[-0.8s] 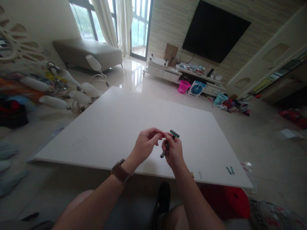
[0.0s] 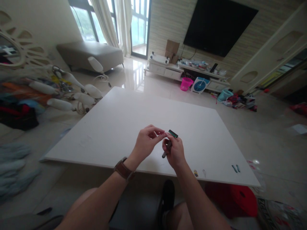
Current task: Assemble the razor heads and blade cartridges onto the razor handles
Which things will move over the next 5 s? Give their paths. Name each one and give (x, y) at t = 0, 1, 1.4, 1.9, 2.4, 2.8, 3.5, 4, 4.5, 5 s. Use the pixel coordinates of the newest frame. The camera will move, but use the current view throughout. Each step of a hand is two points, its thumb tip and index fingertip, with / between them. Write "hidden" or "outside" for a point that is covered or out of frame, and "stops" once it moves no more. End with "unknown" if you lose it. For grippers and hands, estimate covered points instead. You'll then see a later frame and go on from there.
black and silver razor with green head: (170, 142) (171, 143) (173, 144) (173, 141) (171, 139) (168, 138) stops
left hand: (166, 134)/(164, 134) (160, 130)/(162, 129) (165, 136)/(163, 133) stops
right hand: (166, 133)/(165, 137) (166, 135)/(164, 136) (169, 138)/(169, 137) (176, 135)/(178, 132) (170, 138)/(169, 134) (168, 139)/(169, 136) stops

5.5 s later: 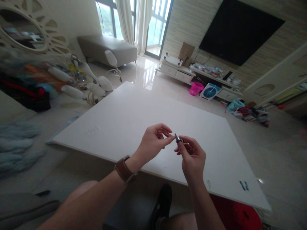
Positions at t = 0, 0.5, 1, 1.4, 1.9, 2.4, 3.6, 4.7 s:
left hand: (177, 137)/(171, 134) (176, 137)/(172, 134) (177, 137)/(172, 135) (176, 137)/(172, 135) (177, 137)/(172, 135) (177, 137)/(172, 135) (177, 140)/(176, 140) (177, 136)/(170, 135)
right hand: (178, 141)/(179, 138) (178, 141)/(178, 138) (178, 141)/(178, 138) (178, 140)/(178, 138) (178, 141)/(179, 138) (178, 141)/(179, 138) (181, 135)/(181, 135) (173, 135)/(173, 136)

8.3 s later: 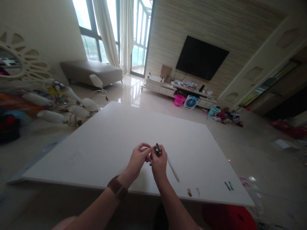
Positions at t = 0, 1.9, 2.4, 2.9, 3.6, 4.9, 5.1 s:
black and silver razor with green head: (157, 151) (153, 148) (152, 147) (170, 150) (164, 153) (159, 154) (159, 155)
right hand: (152, 147)/(153, 151) (152, 149)/(149, 151) (151, 148)/(149, 151) (160, 148)/(163, 141) (163, 148)/(167, 137) (164, 147)/(164, 142) (164, 147)/(165, 142)

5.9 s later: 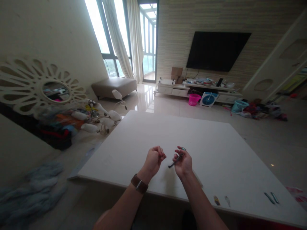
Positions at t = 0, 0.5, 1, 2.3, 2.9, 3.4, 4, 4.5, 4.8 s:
black and silver razor with green head: (178, 158) (178, 157) (173, 161) (175, 166) stops
left hand: (162, 157)/(161, 156) (168, 151)/(171, 147) (175, 154)/(175, 149) (177, 158)/(180, 158) (175, 160)/(178, 159) (174, 156)/(178, 157) (174, 158)/(178, 159) stops
right hand: (180, 150)/(180, 147) (185, 145)/(177, 145) (177, 148)/(172, 152) (178, 149)/(169, 158) (181, 150)/(171, 161) stops

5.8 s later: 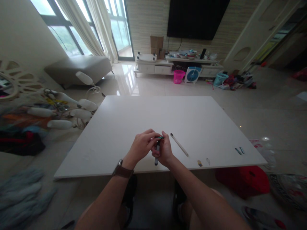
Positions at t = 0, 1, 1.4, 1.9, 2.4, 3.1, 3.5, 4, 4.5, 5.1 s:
black and silver razor with green head: (158, 148) (158, 148) (158, 149) (158, 149) (158, 149) (157, 145) (160, 137) (155, 132) (153, 133) (151, 135)
left hand: (157, 138)/(162, 138) (157, 139)/(163, 138) (157, 139)/(163, 138) (157, 139)/(162, 137) (157, 139)/(162, 136) (155, 135)/(158, 134) (152, 130)/(151, 126) (150, 128)/(151, 129) (151, 131)/(151, 132) (150, 131)/(150, 132)
right hand: (162, 132)/(155, 143) (162, 132)/(154, 143) (162, 132)/(155, 144) (161, 132)/(155, 144) (161, 132)/(154, 143) (162, 130)/(153, 137) (159, 131)/(159, 129) (154, 134)/(156, 133) (154, 134)/(154, 137) (152, 136)/(155, 140)

